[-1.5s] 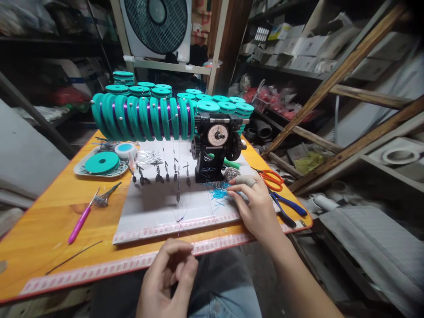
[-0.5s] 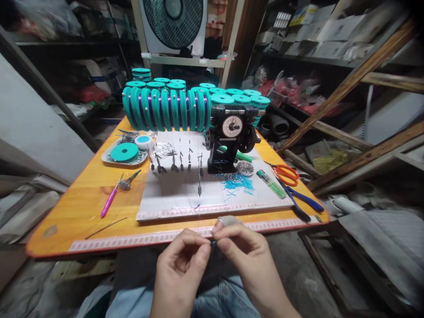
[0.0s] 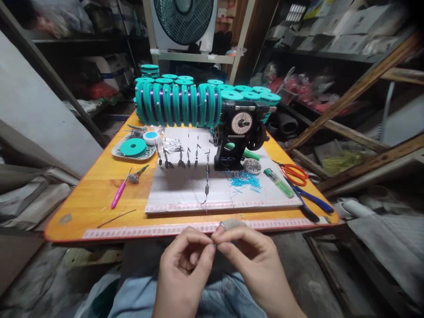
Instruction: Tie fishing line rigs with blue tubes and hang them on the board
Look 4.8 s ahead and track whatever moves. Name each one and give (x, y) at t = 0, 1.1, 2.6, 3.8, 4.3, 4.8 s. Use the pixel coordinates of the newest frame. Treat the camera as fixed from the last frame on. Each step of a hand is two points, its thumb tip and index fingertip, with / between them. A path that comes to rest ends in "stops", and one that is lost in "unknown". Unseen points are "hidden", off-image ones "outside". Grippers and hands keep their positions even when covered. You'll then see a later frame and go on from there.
fishing line rig with dark sinker: (207, 188) (191, 187) (192, 186) (199, 187) stops
left hand: (212, 242)/(211, 248) (213, 249)/(220, 253) (207, 253)/(214, 252) (204, 253)/(213, 252) (204, 252)/(212, 253) (205, 257)/(217, 255)
right hand: (217, 243)/(217, 243) (221, 248)/(219, 247) (217, 246)/(214, 251) stops

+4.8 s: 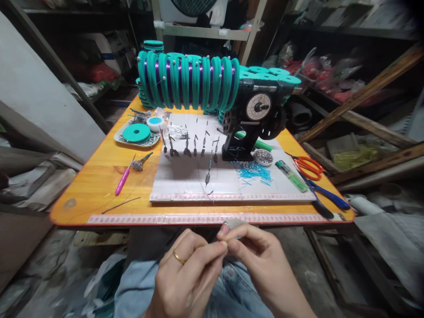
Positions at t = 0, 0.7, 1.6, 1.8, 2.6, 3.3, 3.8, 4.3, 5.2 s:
small blue tube: hidden (225, 245) hidden hidden hidden (238, 241) (237, 238) (225, 229) hidden
fishing line rig with dark sinker: (207, 178) (197, 175) (209, 164) (213, 167) (212, 167) (213, 167) (213, 165) (210, 171) (212, 164)
left hand: (214, 250)/(227, 249) (211, 248)/(224, 242) (221, 237)/(231, 247) (223, 241)/(234, 245) (220, 245)/(229, 250) (224, 243)/(236, 241) (221, 236)/(231, 241) (218, 233)/(222, 234) (222, 230)/(235, 224)
right hand: (225, 239)/(224, 245) (224, 241)/(223, 245) (233, 235)/(232, 240) (231, 238)/(233, 246) (228, 244)/(231, 253) (237, 241)/(246, 249) (183, 30)/(200, 70) (186, 49)/(190, 47) (228, 225)/(228, 229)

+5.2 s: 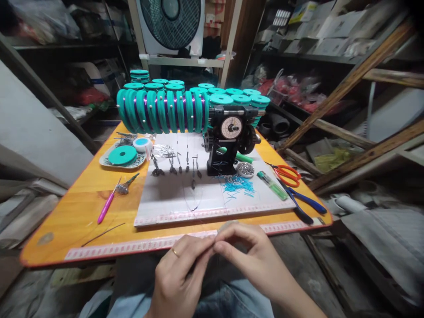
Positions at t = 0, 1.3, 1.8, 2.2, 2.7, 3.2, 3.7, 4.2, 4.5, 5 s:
small blue tube: hidden (214, 251) (214, 254) (213, 259) (212, 260) hidden hidden hidden hidden hidden
fishing line rig with dark sinker: (193, 184) (193, 186) (192, 189) (192, 188) (191, 189) (170, 184) (177, 184) (184, 188) (182, 185) (176, 185)
left hand: (206, 251)/(216, 244) (202, 258)/(207, 260) (202, 260)/(208, 264) (206, 260)/(210, 264) (205, 263)/(211, 265) (173, 218)/(179, 219) (176, 218)/(178, 225) (182, 220)/(184, 222) (184, 221)/(188, 221) (181, 221)/(185, 220)
right hand: (211, 245)/(211, 249) (224, 253)/(226, 248) (222, 251)/(225, 248) (213, 265)/(216, 247) (217, 257)/(215, 260) (221, 212)/(217, 214) (195, 234)/(187, 215) (223, 232)/(216, 211) (226, 232)/(220, 212) (227, 233)/(220, 211)

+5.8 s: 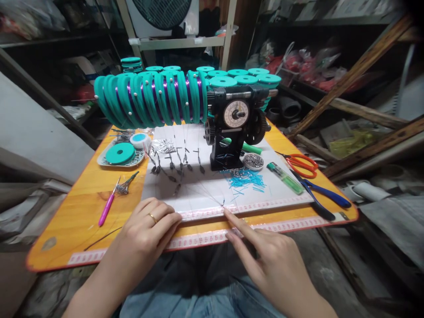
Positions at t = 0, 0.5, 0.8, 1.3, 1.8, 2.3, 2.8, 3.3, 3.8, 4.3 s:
fishing line rig with dark sinker: (178, 188) (176, 187) (191, 194) (180, 201) (160, 184) (170, 181) (187, 187) (196, 191) (194, 191) (186, 186)
left hand: (176, 223)/(183, 222) (174, 224)/(183, 225) (185, 244)/(197, 250) (181, 262)/(190, 266) (166, 227)/(174, 227) (175, 226)/(181, 225) stops
right hand: (235, 234)/(227, 210) (238, 240)/(229, 213) (216, 260)/(202, 240) (204, 265)/(196, 266) (196, 236)/(187, 219) (203, 242)/(193, 218) (224, 235)/(215, 212) (234, 234)/(228, 210) stops

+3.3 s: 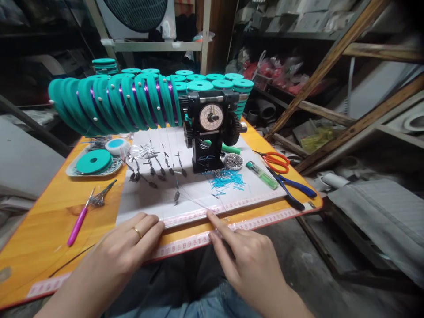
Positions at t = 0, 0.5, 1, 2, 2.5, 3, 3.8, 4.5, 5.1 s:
small blue tube: hidden hidden hidden (173, 268) (173, 276) (170, 269) hidden hidden (165, 275)
fishing line rig with dark sinker: (177, 196) (174, 196) (166, 191) (158, 208) (164, 206) (164, 204) (166, 211) (173, 211) (181, 207)
left hand: (152, 239)/(164, 231) (151, 238)/(165, 232) (152, 236)/(163, 231) (162, 269)/(172, 271) (172, 274)/(174, 270) (167, 279)/(164, 280) (156, 282)/(154, 295) (169, 278)/(175, 286) (163, 282)/(165, 288)
right hand: (216, 236)/(209, 211) (217, 236)/(211, 211) (216, 235)/(209, 211) (186, 277)/(174, 262) (181, 285)/(171, 279) (179, 278)/(169, 276) (172, 274)/(153, 281) (184, 275)/(166, 271) (238, 235)/(236, 234)

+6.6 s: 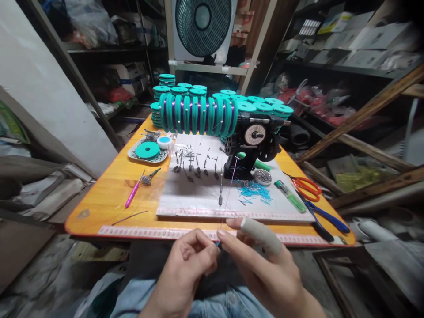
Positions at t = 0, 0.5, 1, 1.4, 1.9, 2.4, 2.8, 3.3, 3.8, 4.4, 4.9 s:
small blue tube: (218, 245) (205, 237) hidden hidden hidden (222, 250) (241, 254) (241, 262) hidden hidden hidden
fishing line rig with dark sinker: (220, 200) (221, 189) (205, 201) (211, 203) (223, 194) (228, 201) (228, 201) (229, 205) (218, 195) (228, 207) (234, 194)
left hand: (218, 244)/(211, 261) (196, 239)/(205, 243) (209, 243)/(207, 253) (204, 254)/(214, 257) (217, 253)/(223, 259) (225, 252)/(224, 255) (242, 258)/(241, 263) (236, 268)/(241, 277) (204, 252)/(216, 258) (223, 253)/(213, 266) (217, 261)/(230, 263)
right hand: (242, 249)/(224, 238) (211, 223)/(201, 225) (211, 252)/(209, 251) (233, 258)/(214, 265) (228, 227)/(215, 225) (229, 261)/(225, 264) (257, 263)/(245, 255) (267, 283)/(247, 277) (221, 235)/(208, 241) (224, 262)/(228, 273) (221, 228)/(215, 236)

